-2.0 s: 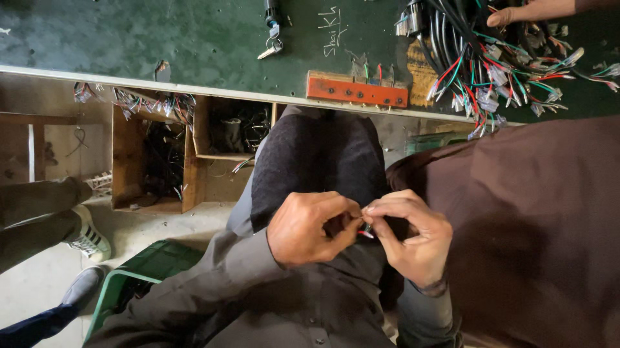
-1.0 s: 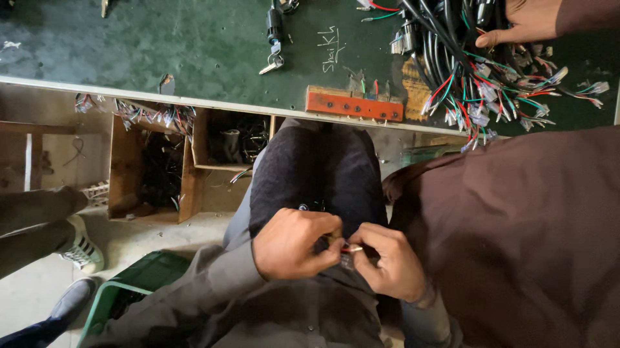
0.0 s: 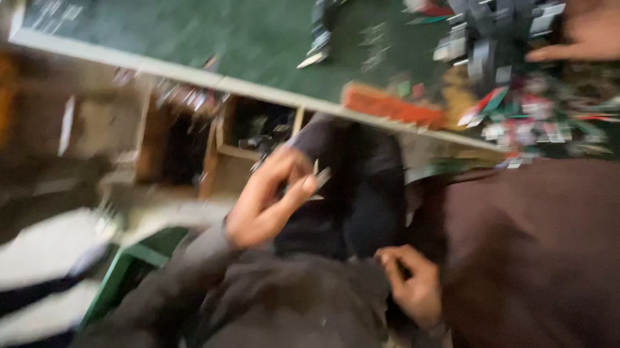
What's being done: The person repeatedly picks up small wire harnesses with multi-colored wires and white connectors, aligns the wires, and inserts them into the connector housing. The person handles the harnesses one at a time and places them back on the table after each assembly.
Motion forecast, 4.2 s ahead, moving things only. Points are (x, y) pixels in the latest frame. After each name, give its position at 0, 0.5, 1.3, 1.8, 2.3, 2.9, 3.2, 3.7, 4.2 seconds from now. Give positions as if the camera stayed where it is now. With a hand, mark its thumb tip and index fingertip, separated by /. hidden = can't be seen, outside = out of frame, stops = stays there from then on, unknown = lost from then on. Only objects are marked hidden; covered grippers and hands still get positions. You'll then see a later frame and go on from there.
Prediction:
ignition switch wire harness: (291, 169) (217, 136) hidden hidden hidden hidden hidden hidden hidden
ignition switch wire harness: hidden hidden hidden (236, 44) (415, 166) (370, 208) (377, 208) (377, 213) (388, 208)
left hand: (304, 180)/(293, 186) (202, 133)/(207, 136) (314, 44)/(300, 37) (257, 41)/(249, 11) (382, 190)/(394, 162) (365, 196)/(365, 184) (368, 203)/(374, 191) (369, 204)/(378, 196) (371, 202)/(372, 200)
right hand: (388, 258)/(386, 257) (381, 232)/(381, 228) (295, 166)/(296, 161) (391, 98)/(393, 81) (442, 161)/(417, 155) (374, 224)/(375, 208) (381, 219)/(380, 209) (383, 218)/(381, 208) (376, 213)/(375, 210)

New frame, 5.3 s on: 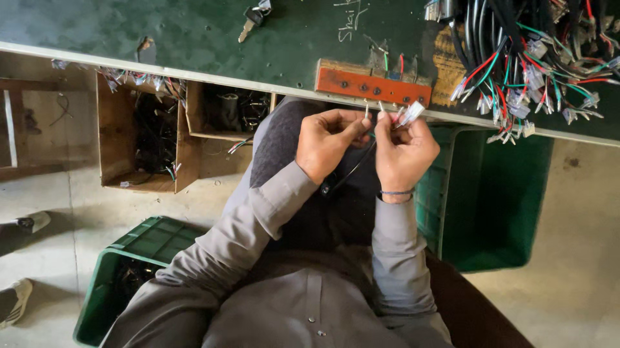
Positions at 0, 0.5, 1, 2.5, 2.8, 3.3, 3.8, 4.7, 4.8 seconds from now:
ignition switch wire harness: (356, 164) (369, 147) (373, 137) (339, 120) (325, 113) (330, 125) (339, 133) hidden hidden
ignition switch wire harness: outside outside outside outside outside outside outside outside (300, 24)
keys on a ring: hidden hidden hidden (355, 204) (372, 225) (403, 222) (380, 216) hidden hidden
left hand: (363, 122)/(364, 120) (377, 118)/(378, 136) (376, 116)/(373, 136) (354, 179)/(353, 162) (341, 142)/(346, 134) (340, 160)/(356, 152) (354, 187)/(360, 168) outside outside
right hand: (382, 113)/(388, 116) (394, 113)/(400, 112) (403, 120)/(397, 124) (345, 214)/(354, 203) (358, 218)/(371, 216) (392, 202)/(408, 210) (362, 206)/(361, 206) unknown

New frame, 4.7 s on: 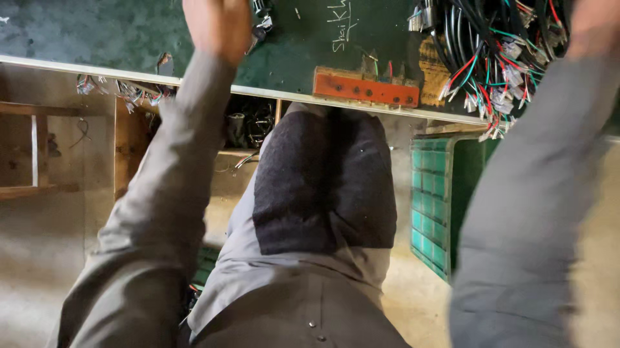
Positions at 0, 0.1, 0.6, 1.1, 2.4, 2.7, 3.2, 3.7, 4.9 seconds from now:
ignition switch wire harness: (258, 8) (284, 32) (414, 155) (362, 185) (379, 209) (381, 201) (374, 173) (362, 163) (367, 169)
left hand: (253, 9)/(255, 20) outside (344, 183)/(354, 151) (352, 182)/(357, 166) (360, 194)/(366, 189) (358, 194)/(358, 191) (353, 158)/(360, 154) (353, 124)/(356, 125) (386, 102)/(378, 96)

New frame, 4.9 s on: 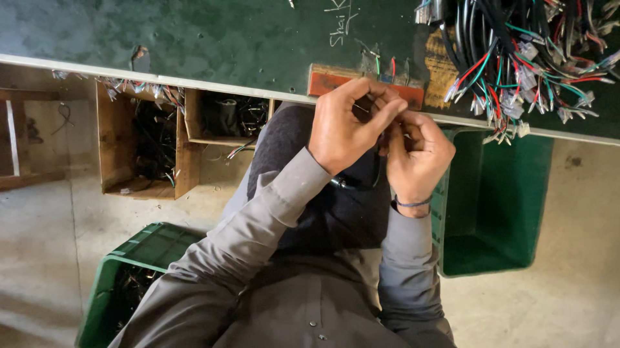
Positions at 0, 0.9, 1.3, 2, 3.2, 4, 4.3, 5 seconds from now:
ignition switch wire harness: (374, 174) (373, 147) (373, 151) (375, 150) (374, 159) (373, 143) (331, 117) (339, 124)
keys on a ring: hidden hidden hidden hidden hidden (364, 205) (356, 236) (389, 225)
left hand: (399, 103)/(389, 95) (373, 120)/(373, 132) (369, 122)/(371, 134) (371, 117)/(373, 129) (373, 118)/(378, 125) (364, 197)/(365, 175) (348, 158)/(350, 140) (357, 175)/(367, 157)
right hand: (393, 120)/(394, 115) (389, 121)/(393, 125) (387, 112)/(391, 115) (403, 117)/(402, 119) (353, 185)/(356, 177) (351, 203)/(351, 207) (357, 231)/(355, 227) (372, 198)/(382, 198)

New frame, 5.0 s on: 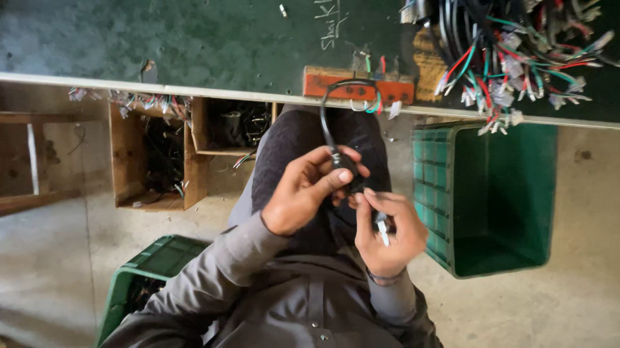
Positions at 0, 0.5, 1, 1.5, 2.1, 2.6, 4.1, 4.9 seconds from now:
ignition switch wire harness: (325, 126) (345, 134) (344, 137) (345, 133) (345, 137) (335, 135) hidden hidden
ignition switch wire harness: hidden hidden hidden hidden hidden hidden (225, 70) (354, 176)
keys on a ring: (381, 220) (391, 212) (393, 213) (394, 210) (396, 210) (366, 197) hidden hidden
left hand: (347, 173)/(356, 156) (355, 109)/(364, 121) (362, 108)/(364, 121) (357, 107)/(365, 118) (355, 109)/(366, 118) (363, 171)/(369, 163) (285, 89)/(278, 81) (346, 174)/(350, 174)
right hand: (362, 195)/(372, 194) (377, 190)/(367, 200) (379, 189)/(368, 198) (380, 186)/(370, 196) (383, 186)/(373, 196) (365, 188)/(356, 202) (388, 151)/(379, 143) (362, 190)/(367, 179)

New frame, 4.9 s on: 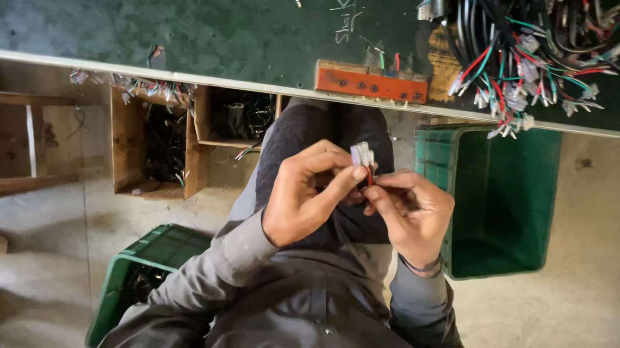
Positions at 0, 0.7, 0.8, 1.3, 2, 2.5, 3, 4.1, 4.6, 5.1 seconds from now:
ignition switch wire harness: (364, 176) (373, 189) (369, 196) (381, 232) (359, 149) (353, 149) (381, 133) (368, 140) (370, 140) (369, 145)
left hand: (357, 174)/(360, 174) (362, 179)/(375, 162) (366, 182)/(377, 167) (380, 234)/(381, 227) (359, 118)/(364, 116) (360, 111)/(361, 111) (389, 109)/(385, 104) (373, 119)/(373, 130) (374, 116)/(370, 135) (371, 112)/(372, 131)
right hand: (371, 190)/(377, 179) (380, 195)/(380, 182) (377, 197)/(376, 183) (385, 236)/(385, 231) (375, 117)/(380, 123) (385, 121)/(386, 111) (390, 120)/(405, 112) (388, 112)/(393, 114) (404, 109)/(401, 115) (405, 121)/(402, 121)

